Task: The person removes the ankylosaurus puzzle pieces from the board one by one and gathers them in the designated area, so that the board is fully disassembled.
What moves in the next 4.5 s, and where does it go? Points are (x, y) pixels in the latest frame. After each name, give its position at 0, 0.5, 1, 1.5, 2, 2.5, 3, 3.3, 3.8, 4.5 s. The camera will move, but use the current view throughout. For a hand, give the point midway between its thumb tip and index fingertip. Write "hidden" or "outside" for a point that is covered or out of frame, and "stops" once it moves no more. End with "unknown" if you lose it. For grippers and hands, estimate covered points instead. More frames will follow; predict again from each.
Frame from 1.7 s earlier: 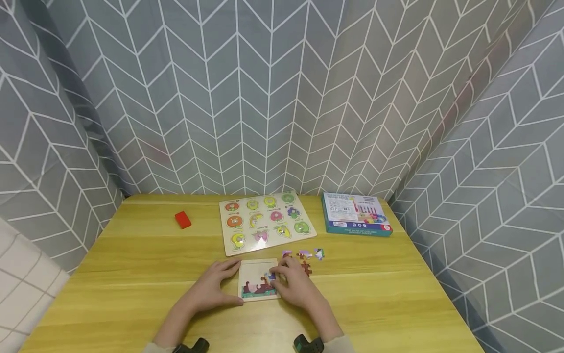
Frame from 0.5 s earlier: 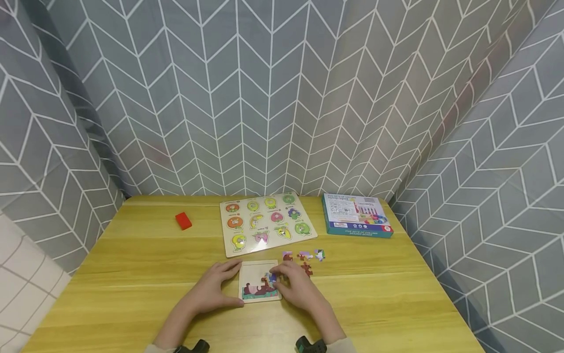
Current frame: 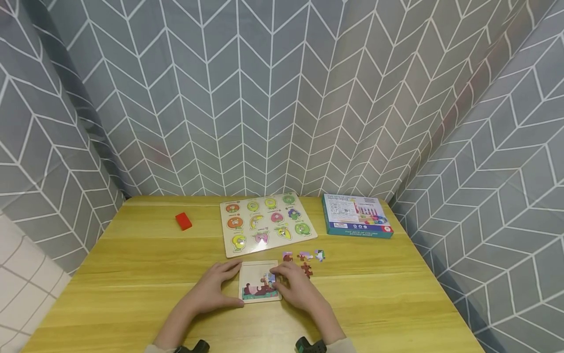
blue and brown jigsaw piece: (269, 278) (269, 278) (295, 265) (325, 268) stops
right hand: (268, 280) (268, 279) (294, 267) (325, 269) (324, 269) (324, 269) (323, 267) (308, 260) (261, 268) (251, 285)

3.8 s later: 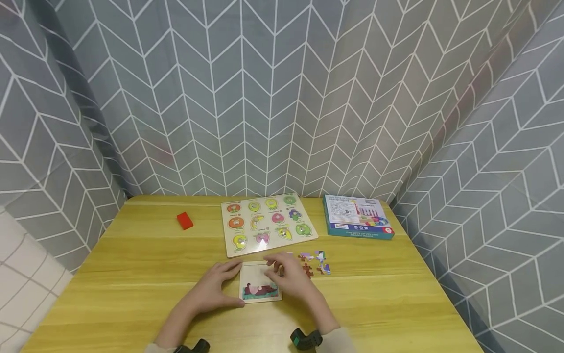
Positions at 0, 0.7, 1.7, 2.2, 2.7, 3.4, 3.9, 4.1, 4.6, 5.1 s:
teal corner jigsaw piece with narrow maroon shape: (248, 292) (248, 292) (248, 291) (247, 291) (248, 291) (248, 291) (273, 275) (286, 277) (291, 293) (291, 293)
right hand: (261, 268) (251, 285) (246, 288) (245, 292) (244, 291) (245, 290) (271, 277) (284, 281) (289, 297) (289, 296)

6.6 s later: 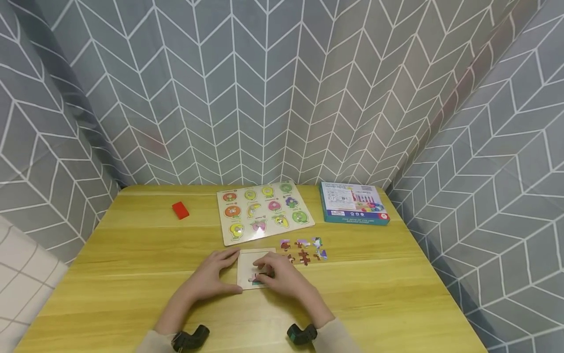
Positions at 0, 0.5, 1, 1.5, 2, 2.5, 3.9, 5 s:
maroon, pink and teal edge jigsaw piece: (256, 279) (256, 279) (257, 279) (258, 279) (257, 280) (257, 277) (307, 276) (307, 275)
right hand: (251, 273) (252, 278) (254, 278) (253, 283) (252, 282) (253, 279) (304, 279) (286, 271)

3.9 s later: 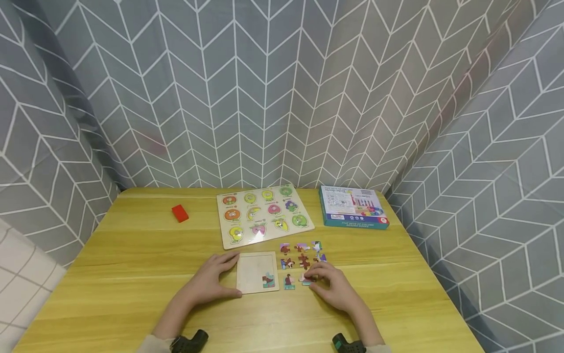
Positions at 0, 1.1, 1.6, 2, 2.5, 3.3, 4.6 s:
teal corner jigsaw piece with brown patch: (269, 280) (269, 280) (269, 280) (268, 280) (269, 280) (269, 279) (325, 274)
right hand: (303, 283) (286, 275) (262, 275) (262, 281) (263, 281) (264, 278) (321, 275)

